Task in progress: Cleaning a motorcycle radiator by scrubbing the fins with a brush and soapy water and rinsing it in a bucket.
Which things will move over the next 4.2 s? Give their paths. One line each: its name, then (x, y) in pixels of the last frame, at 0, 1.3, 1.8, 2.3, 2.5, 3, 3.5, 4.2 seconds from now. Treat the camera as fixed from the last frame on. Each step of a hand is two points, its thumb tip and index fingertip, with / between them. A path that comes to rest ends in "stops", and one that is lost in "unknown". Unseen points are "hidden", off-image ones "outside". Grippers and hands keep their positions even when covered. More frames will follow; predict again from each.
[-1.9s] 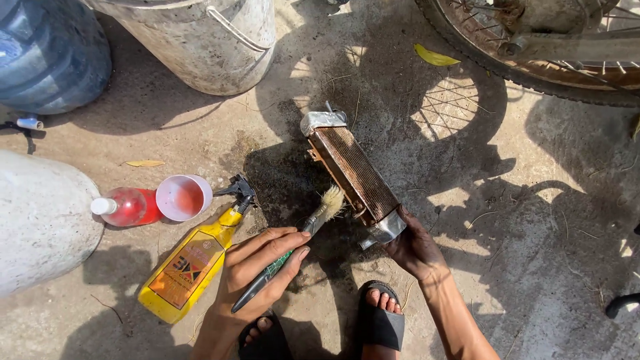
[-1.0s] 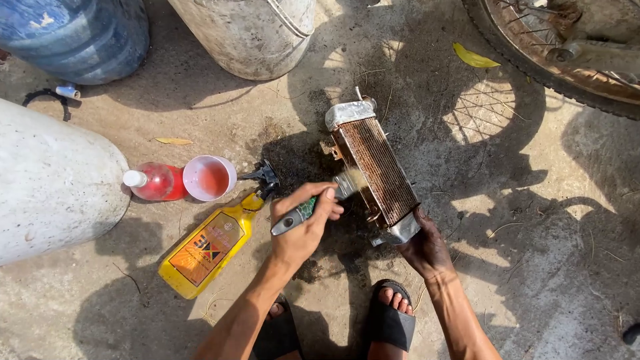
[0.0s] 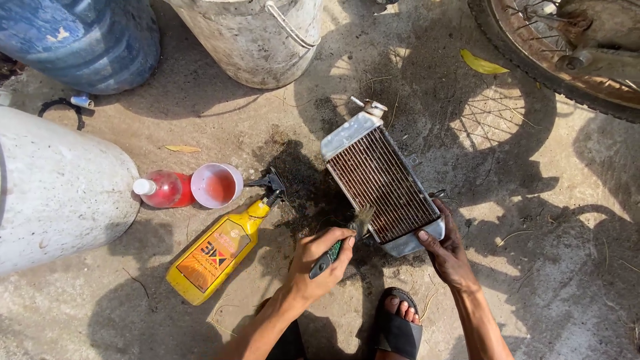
motorcycle radiator: (382, 186) (405, 199) (407, 207) (416, 215) (408, 220) (407, 222) (400, 224) (393, 230)
green-handled paintbrush: (341, 243) (318, 190) (318, 191) (302, 203) (317, 181) (323, 173) (360, 225) (330, 207)
left hand: (337, 221)/(342, 215) (319, 194)/(325, 184) (319, 195)/(325, 185) (323, 201)/(325, 189) (330, 186)/(331, 177) (335, 176)/(333, 173) (357, 226)/(362, 218) (348, 222)/(355, 216)
right hand: (423, 235)/(437, 197) (480, 206)/(484, 185) (474, 224)/(483, 202) (470, 274)/(503, 256) (451, 274)/(482, 260) (456, 271)/(483, 253) (439, 274)/(451, 257) (437, 273)/(450, 254)

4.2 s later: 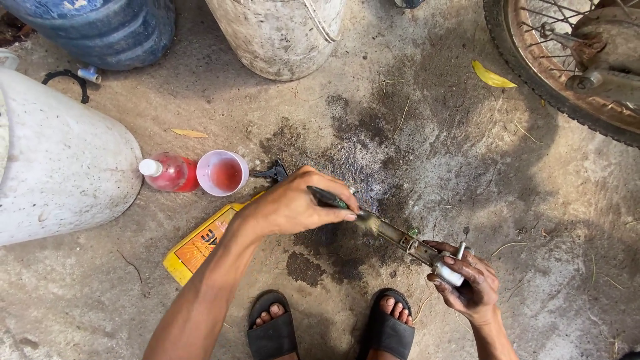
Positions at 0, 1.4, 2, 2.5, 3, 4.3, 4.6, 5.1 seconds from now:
motorcycle radiator: (394, 235) (397, 237) (386, 209) (393, 193) (393, 210) (409, 206) (417, 223) (421, 233)
green-handled paintbrush: (342, 207) (268, 210) (297, 217) (345, 258) (344, 208) (410, 248) (393, 236) (341, 188)
left hand: (359, 223)/(366, 218) (307, 222)/(308, 212) (321, 214)/(325, 202) (350, 254)/(360, 238) (346, 210)/(356, 195) (400, 247)/(408, 234) (380, 230)/(391, 221) (358, 201)/(365, 190)
right hand: (435, 280)/(449, 261) (462, 263)/(486, 232) (433, 217)/(430, 213) (418, 216)/(409, 218) (422, 221)/(415, 220) (389, 294)/(378, 303) (374, 274)/(374, 276) (384, 274)/(360, 257)

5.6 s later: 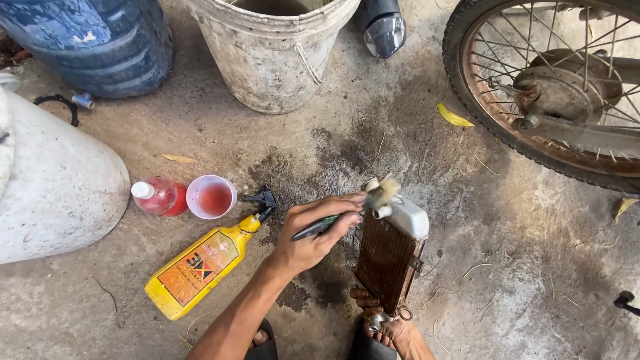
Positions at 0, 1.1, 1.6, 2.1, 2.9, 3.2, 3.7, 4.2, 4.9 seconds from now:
motorcycle radiator: (390, 256) (383, 249) (379, 226) (391, 228) (414, 238) (418, 238) (408, 243) (374, 235) (417, 229)
green-handled paintbrush: (346, 211) (344, 229) (386, 279) (387, 298) (374, 290) (371, 288) (332, 235) (318, 233) (314, 271)
left hand: (346, 213)/(351, 202) (357, 228)/(361, 216) (399, 291)/(406, 277) (386, 302)/(396, 298) (367, 285)/(375, 285) (365, 287)/(373, 286) (343, 239)/(349, 228) (342, 235)/(348, 231) (324, 290)/(334, 252)
right hand: (367, 285)/(366, 290) (375, 284)/(370, 280) (377, 288)/(376, 286) (372, 326)/(373, 326) (380, 295)/(375, 302) (385, 279)/(375, 287) (408, 253)/(386, 257) (428, 254)/(400, 246) (429, 241)/(423, 235)

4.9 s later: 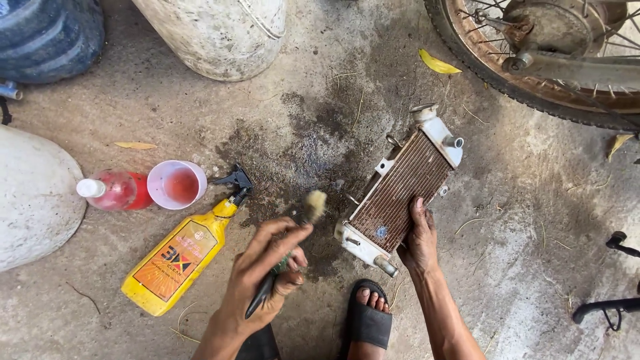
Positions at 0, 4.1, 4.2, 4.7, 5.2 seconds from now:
motorcycle radiator: (402, 190) outside outside outside outside
right hand: (414, 202)/(408, 195) outside outside outside outside

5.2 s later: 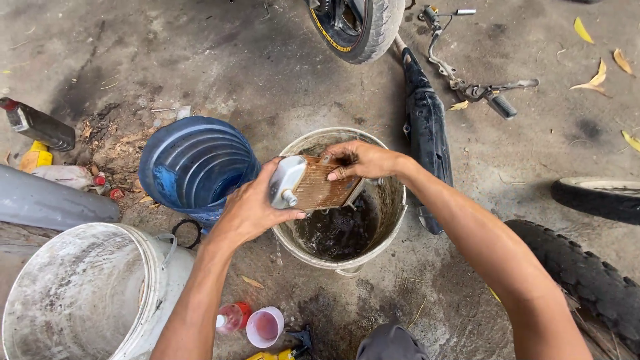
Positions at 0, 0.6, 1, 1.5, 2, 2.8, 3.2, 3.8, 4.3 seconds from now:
motorcycle radiator: (318, 183) (307, 209) (315, 203) (317, 220) (315, 218) (315, 219) (329, 206) (332, 225) (328, 229)
left hand: (303, 215)/(282, 161) (310, 206)/(286, 191) (306, 211)/(285, 186) (308, 213)/(291, 195) (311, 214)/(293, 200) (310, 210)/(291, 198) (317, 207)/(296, 192) (321, 211)/(301, 195) (315, 218)/(304, 212)
right hand: (319, 182)/(315, 166) (324, 187)/(335, 184) (329, 189)/(337, 198) (330, 197)/(337, 201) (334, 198)/(338, 204) (335, 195)/(339, 198) (334, 207)/(341, 207) (347, 213)/(344, 221) (309, 188)/(317, 199)

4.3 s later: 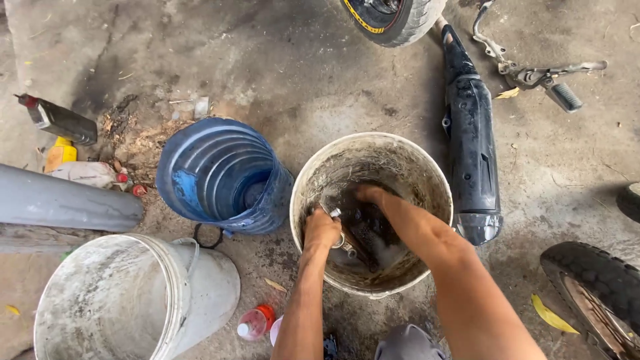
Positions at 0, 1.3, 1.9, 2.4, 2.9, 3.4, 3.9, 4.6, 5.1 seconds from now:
motorcycle radiator: (352, 232) (329, 206) (366, 187) (363, 212) (378, 179) (357, 198) (359, 204) outside outside
left hand: (339, 224)/(326, 215) (267, 237)/(235, 194) (280, 220)/(280, 186) (282, 221)/(250, 186) (290, 174)/(286, 170) (312, 222)/(293, 193) (324, 220)/(293, 195) (400, 359)/(427, 344) outside
right hand: (331, 184)/(339, 197) (384, 200)/(381, 179) (408, 197)/(420, 168) (434, 212)/(433, 190) (443, 181)/(447, 149) (442, 160)/(438, 129) (407, 182)/(421, 163) outside outside

